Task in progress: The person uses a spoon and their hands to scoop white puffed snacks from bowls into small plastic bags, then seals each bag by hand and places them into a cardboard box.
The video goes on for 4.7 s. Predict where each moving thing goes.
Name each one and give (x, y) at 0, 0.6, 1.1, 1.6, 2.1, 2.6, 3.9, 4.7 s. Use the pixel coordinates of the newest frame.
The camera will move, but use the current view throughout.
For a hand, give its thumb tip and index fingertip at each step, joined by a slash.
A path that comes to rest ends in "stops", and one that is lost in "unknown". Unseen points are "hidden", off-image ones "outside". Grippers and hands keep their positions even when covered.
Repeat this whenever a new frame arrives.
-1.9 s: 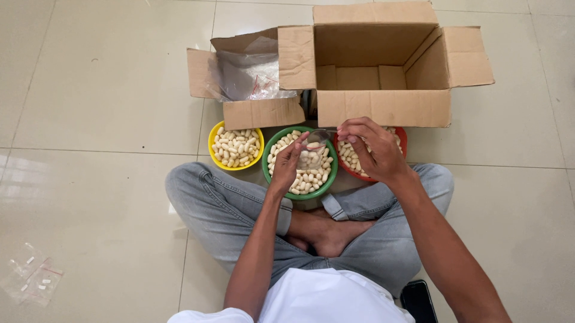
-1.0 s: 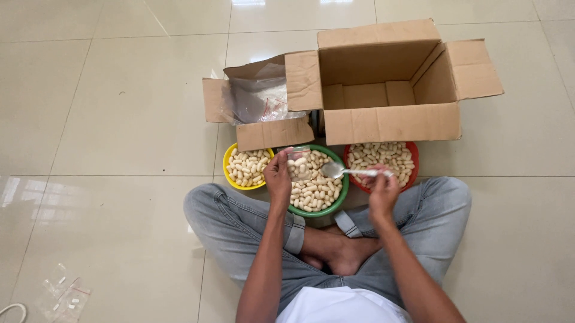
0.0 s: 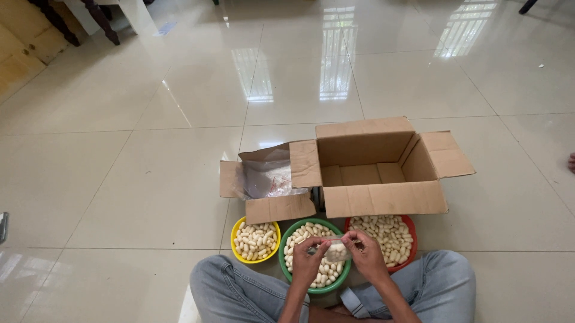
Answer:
small clear zip bag: (336, 250) (340, 250) (344, 249) (339, 256) (330, 242) (344, 243) (353, 216) (350, 224)
left hand: (329, 244)/(328, 243) (339, 244)/(340, 242) (343, 244)/(341, 245) (334, 247)/(330, 251) (326, 241)/(324, 245) (343, 237)/(343, 234) (343, 211)/(340, 212) (338, 214)/(338, 218)
right hand: (343, 240)/(343, 242) (344, 245)/(344, 243) (343, 244)/(348, 243) (348, 243)/(347, 240) (354, 238)/(348, 238) (350, 236)/(347, 233) (374, 206)/(373, 204) (370, 215)/(365, 219)

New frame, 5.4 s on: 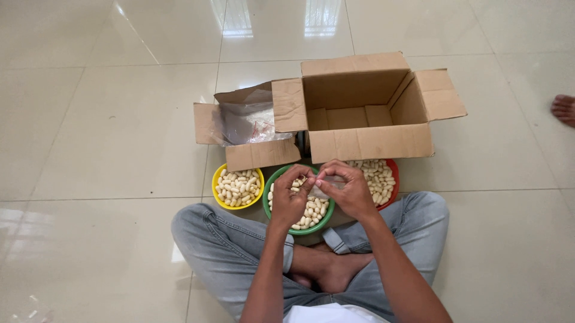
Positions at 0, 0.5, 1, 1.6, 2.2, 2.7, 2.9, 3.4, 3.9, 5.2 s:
small clear zip bag: (323, 187) (314, 185) (323, 183) (329, 174) (340, 109) (322, 129) stops
left hand: (315, 179)/(315, 180) (306, 176)/(305, 179) (310, 173)/(310, 175) (330, 183)/(324, 168) (274, 189)/(272, 185) (270, 190)/(269, 187) (273, 191)/(273, 189) (271, 158)/(270, 157) (275, 136)/(267, 144) (263, 142)/(263, 132)
right hand: (315, 185)/(319, 182) (315, 181)/(318, 182) (338, 183)/(340, 183) (347, 163)/(347, 163) (351, 113)/(351, 107) (340, 122)/(347, 122) (339, 131)/(343, 131) (364, 224)/(362, 219) (362, 217)/(359, 214) (361, 217)/(359, 212)

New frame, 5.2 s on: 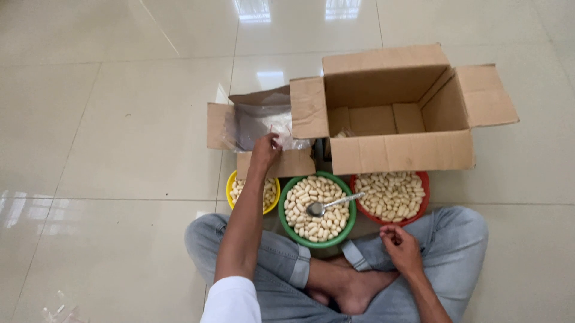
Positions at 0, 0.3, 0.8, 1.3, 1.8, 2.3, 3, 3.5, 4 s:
small clear zip bag: hidden hidden hidden (278, 132) (274, 129) (280, 135) (316, 203) (327, 204) (334, 203)
left hand: (278, 149)/(278, 138) (287, 141)/(277, 143) (285, 145)/(276, 147) (282, 141)/(274, 143) (273, 139)/(272, 134) (287, 152)/(271, 123) (307, 200)/(301, 191) (316, 201)/(310, 192) (321, 202)/(320, 201)
right hand: (383, 238)/(381, 231) (381, 237)/(379, 232) (380, 237)/(379, 232) (379, 239)/(378, 232) (379, 238)/(378, 232) (381, 238)/(380, 231) (349, 217)/(346, 209) (340, 205)/(339, 199) (353, 200)/(352, 198)

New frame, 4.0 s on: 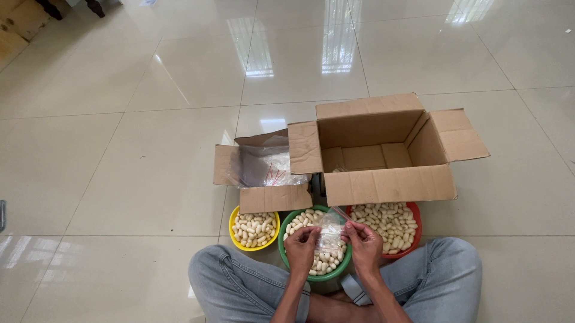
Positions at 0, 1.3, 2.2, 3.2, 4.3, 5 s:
small clear zip bag: (331, 231) (339, 234) (335, 239) (344, 234) (341, 227) (338, 223)
left hand: (319, 230)/(318, 229) (334, 229)/(333, 226) (333, 234)/(333, 227) (339, 241)/(336, 235) (339, 235)/(335, 238) (334, 242)/(331, 247)
right hand: (348, 227)/(347, 225) (339, 229)/(343, 227) (341, 232)/(341, 223) (342, 244)/(341, 238) (342, 233)/(343, 226) (342, 229)/(347, 218)

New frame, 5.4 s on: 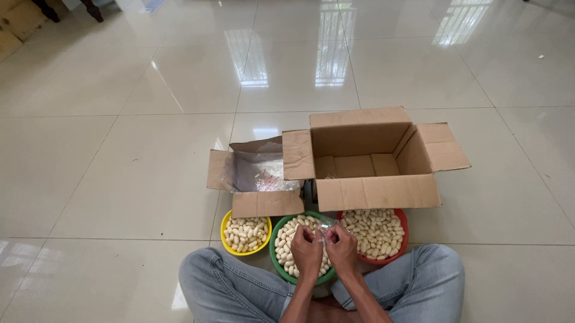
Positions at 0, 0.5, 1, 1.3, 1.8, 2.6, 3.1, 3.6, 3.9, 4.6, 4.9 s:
metal spoon: hidden hidden (310, 233) (310, 233) (310, 233) (310, 233) (317, 228) (327, 214) (326, 225) (333, 216) (331, 211)
small clear zip bag: (325, 230) (322, 234) (325, 224) (329, 246) (324, 238) (288, 240) (282, 241) (289, 239) (290, 235) (295, 233) (299, 234)
left hand: (318, 232)/(312, 238) (315, 245)/(315, 246) (331, 244)/(325, 240) (339, 260)/(332, 215) (331, 250)/(323, 220) (300, 246)/(285, 229) (296, 244)/(282, 228) (293, 247)/(285, 226) (296, 246)/(288, 225) (304, 243)/(296, 221) (305, 244)/(299, 221)
right hand: (326, 237)/(329, 240) (328, 233)/(335, 235) (335, 226)/(334, 218) (329, 240)/(329, 234) (331, 238)/(330, 235) (337, 233)/(335, 225) (335, 229)/(337, 220) (342, 222)/(339, 219) (344, 231)/(339, 229) (362, 220)/(354, 219) (361, 213)/(354, 214)

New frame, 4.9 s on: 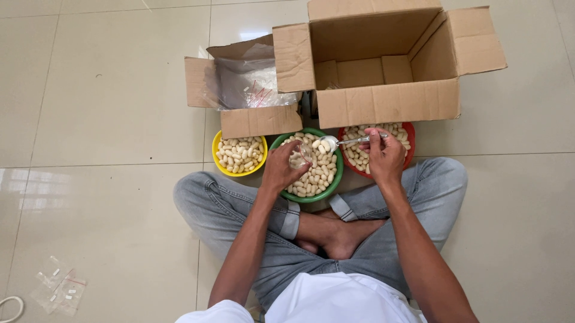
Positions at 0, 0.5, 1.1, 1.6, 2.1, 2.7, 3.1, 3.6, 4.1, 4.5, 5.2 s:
metal spoon: (350, 141) (333, 147) (329, 151) (350, 155) (327, 157) (336, 149) (342, 143) (346, 152) (336, 148) (322, 146) (311, 136)
small clear zip bag: (301, 156) (310, 155) (307, 156) (281, 156) (286, 154) (282, 153) (282, 155) (288, 158) (293, 160) (296, 159) (299, 151)
left hand: (308, 167)/(301, 142) (317, 166)/(309, 139) (315, 160)/(310, 140) (289, 157)/(270, 142) (289, 164)/(279, 144) (283, 161)/(272, 143) (285, 161)/(276, 143) (289, 168)/(284, 147) (295, 170)/(288, 150) (302, 169)/(293, 148) (307, 162)/(298, 141)
right hand: (375, 132)/(366, 132) (343, 133)/(339, 133) (344, 146)/(336, 143) (370, 154)/(362, 151) (338, 157)/(333, 155) (324, 154)/(311, 148) (362, 158)/(353, 151) (354, 157)/(347, 152) (367, 146)/(359, 145) (361, 138)/(351, 137) (354, 132)/(345, 130)

